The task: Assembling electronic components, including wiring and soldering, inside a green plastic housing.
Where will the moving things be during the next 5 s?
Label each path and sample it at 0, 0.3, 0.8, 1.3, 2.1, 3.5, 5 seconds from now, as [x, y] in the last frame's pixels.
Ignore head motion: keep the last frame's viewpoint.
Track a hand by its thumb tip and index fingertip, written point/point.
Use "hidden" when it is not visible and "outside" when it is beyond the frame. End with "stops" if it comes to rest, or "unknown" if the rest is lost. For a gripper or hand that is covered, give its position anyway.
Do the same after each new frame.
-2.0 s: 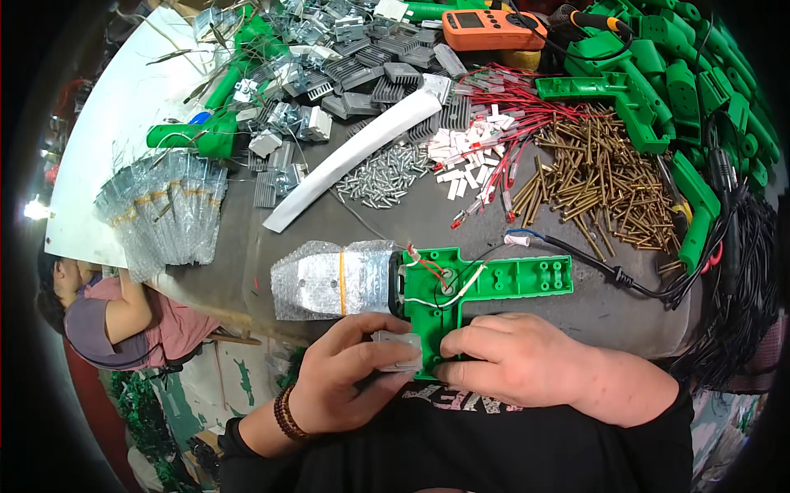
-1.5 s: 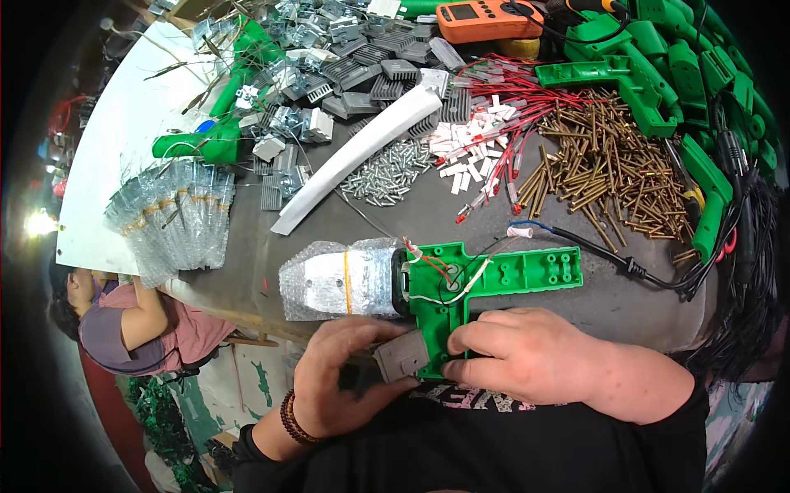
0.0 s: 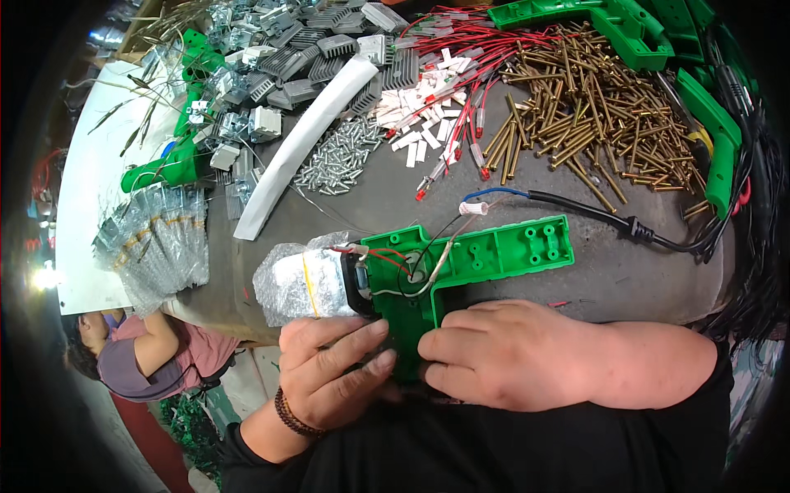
green plastic housing with bubble-wrapped heating plate: [405, 274] [391, 268] [391, 265] [402, 275] [402, 275] [402, 275] [406, 284]
left hand: [394, 384]/[389, 357] [497, 407]/[521, 315] [468, 401]/[475, 337] [249, 214]/[240, 204] [385, 403]/[386, 408] outside [345, 323]/[311, 315]
right hand: [454, 385]/[467, 376] [457, 393]/[451, 374] [473, 374]/[452, 362] [474, 391]/[451, 382] [505, 427]/[463, 396] [586, 350]/[503, 305] [509, 358]/[456, 328]

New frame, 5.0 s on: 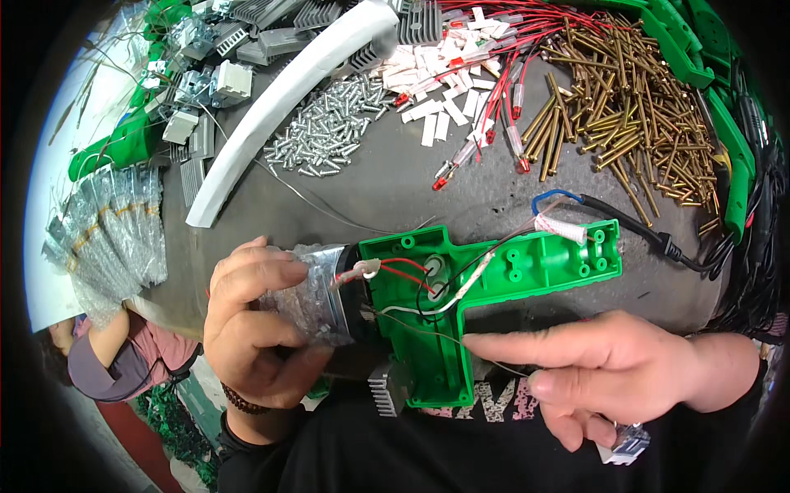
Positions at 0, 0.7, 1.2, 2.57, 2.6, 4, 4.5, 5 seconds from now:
green plastic housing with bubble-wrapped heating plate: [413, 291] [415, 290] [417, 288] [416, 284] [414, 285] [431, 278] [423, 285] [412, 294]
metal and white thermostat with probe wire: [625, 444] [584, 389] hidden hidden hidden hidden hidden [549, 409]
left hand: [334, 337]/[292, 333] [341, 347]/[293, 333] [398, 416]/[418, 386] [346, 347]/[287, 295] [346, 348]/[287, 297] [370, 335]/[361, 292] [377, 353]/[384, 322] [421, 406]/[394, 364]
right hand: [543, 385]/[475, 345] [536, 350]/[472, 325] [597, 421]/[517, 417] [536, 366]/[449, 298] [526, 369]/[439, 301] [519, 411]/[497, 365] [505, 409]/[458, 371] [509, 441]/[567, 294]

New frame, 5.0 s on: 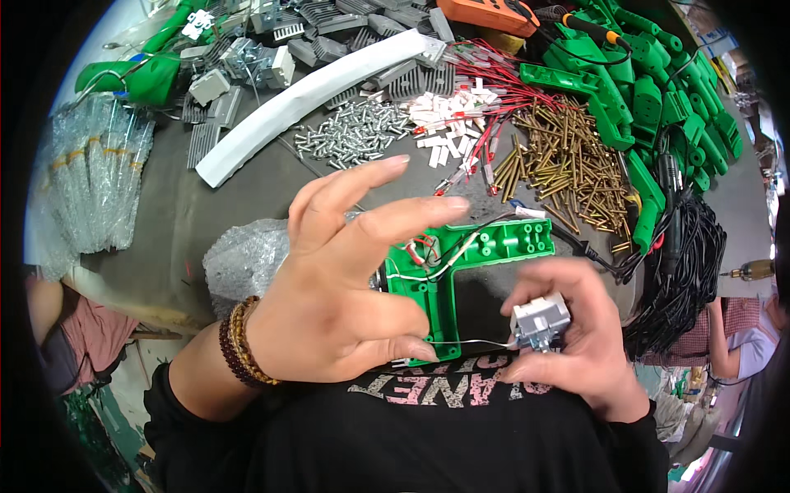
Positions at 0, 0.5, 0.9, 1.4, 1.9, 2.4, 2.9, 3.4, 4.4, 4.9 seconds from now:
green plastic housing with bubble-wrapped heating plate: [422, 265] [422, 268] [416, 261] [422, 255] [417, 250] [453, 238] stops
metal and white thermostat with probe wire: [539, 322] [473, 326] [430, 328] [445, 312] [440, 311] [446, 308] stops
thin solder wire: [300, 158] [300, 158] [300, 158] [300, 158] [316, 184] [332, 209] [225, 221] [255, 198] [266, 192] [274, 192]
black and yellow soldering iron: [578, 23] [578, 23] [578, 23] [578, 23] [578, 23] [578, 23] [615, 20] [579, 209] [566, 211] [570, 212]
left hand: [429, 358]/[400, 327] [416, 373]/[387, 336] [408, 384]/[385, 331] [420, 377]/[392, 321] [399, 378]/[371, 270] [318, 208]/[320, 192] [344, 356]/[338, 349] [369, 289]/[390, 281] [390, 292]/[393, 285] [402, 297]/[409, 286]
right hand: [505, 377]/[530, 262] [477, 356]/[470, 277] [454, 343]/[414, 291] [464, 339]/[435, 288] [451, 344]/[442, 333] [654, 149]/[653, 119] [631, 24]/[625, 7] [648, 170]/[616, 152] [646, 175]/[614, 155] [651, 180]/[617, 153]

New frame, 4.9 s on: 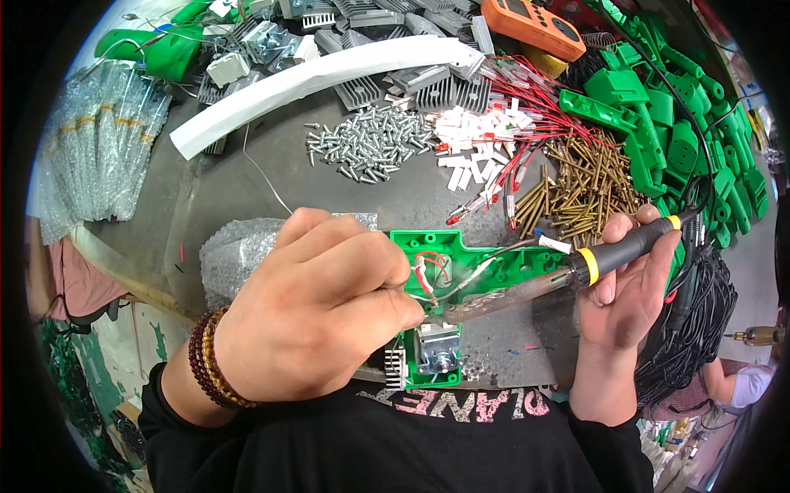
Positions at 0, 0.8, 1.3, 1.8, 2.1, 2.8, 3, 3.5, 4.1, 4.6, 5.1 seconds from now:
thin solder wire: [275, 194] [227, 206] stops
black and yellow soldering iron: [589, 265] [590, 266] [593, 270] [593, 274] [593, 273] [596, 275] stops
left hand: [393, 326]/[402, 317] [426, 293]/[447, 277] [419, 290]/[431, 256] [421, 291]/[432, 255] [412, 287]/[420, 254] [411, 291]/[420, 257] [412, 292]/[421, 258] [418, 293]/[431, 259] [411, 294]/[428, 262] [407, 299]/[427, 265] [408, 300]/[428, 267]
right hand: [676, 236]/[646, 202] [681, 242]/[647, 205] [683, 247]/[649, 207] [689, 252]/[650, 212] [690, 252]/[649, 211] [694, 256]/[653, 211] [694, 259]/[653, 212] [695, 262]/[654, 211] [695, 259]/[656, 212] [695, 259]/[657, 211] [695, 267]/[659, 218]

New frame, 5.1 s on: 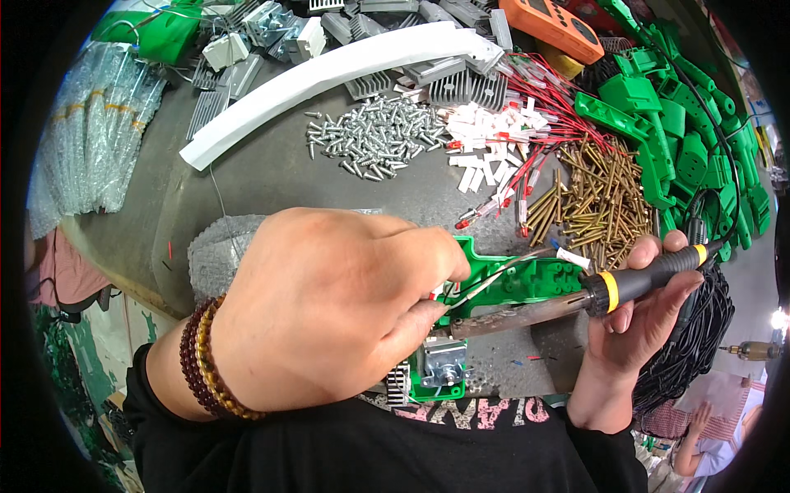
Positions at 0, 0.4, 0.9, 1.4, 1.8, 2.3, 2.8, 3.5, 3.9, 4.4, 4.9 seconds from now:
black and yellow soldering iron: [609, 291] [610, 296] [637, 290] [635, 283] [633, 286] [630, 284] [629, 286] [627, 286] [628, 288] [602, 286] [598, 286]
right hand: [703, 284]/[671, 232] [706, 293]/[677, 240] [714, 283]/[688, 234] [711, 276]/[687, 231] [712, 277]/[687, 233] [708, 276]/[685, 233] [709, 277]/[685, 234] [707, 273]/[683, 230] [709, 277]/[683, 231] [686, 263]/[658, 227] [693, 266]/[655, 227]

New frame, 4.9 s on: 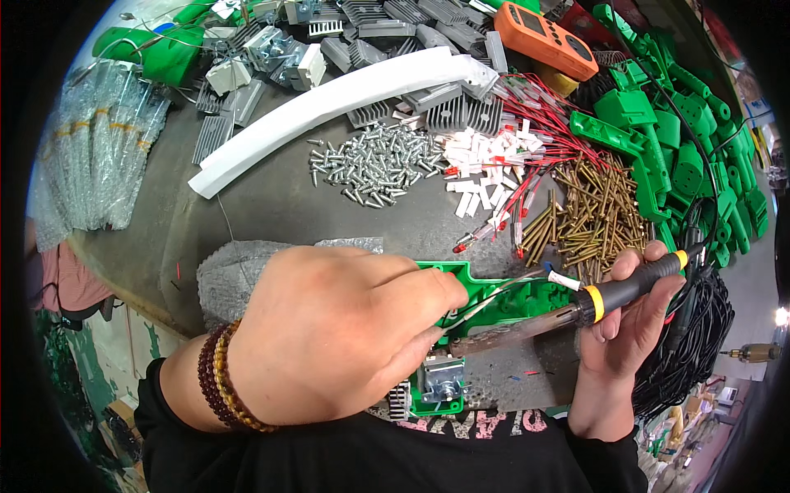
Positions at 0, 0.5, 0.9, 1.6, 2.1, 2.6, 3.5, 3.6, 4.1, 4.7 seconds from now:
thin solder wire: [232, 237] [232, 237] [232, 237] [232, 237] [232, 237] [232, 237] [229, 237] [228, 237] [280, 241] [302, 230]
black and yellow soldering iron: [594, 303] [615, 302] [627, 300] [623, 300] [623, 300] [623, 299] [605, 290] [599, 289] [584, 286] [584, 286]
left hand: [414, 335]/[441, 303] [414, 334]/[437, 304] [418, 335]/[439, 307] [415, 334]/[441, 305] [417, 337]/[441, 306] [414, 337]/[442, 302] [285, 364]/[291, 354] [277, 366]/[290, 363] [383, 359]/[416, 355] [386, 345]/[439, 346]
right hand: [687, 282]/[651, 244] [694, 278]/[663, 243] [698, 279]/[673, 242] [698, 279]/[674, 242] unknown

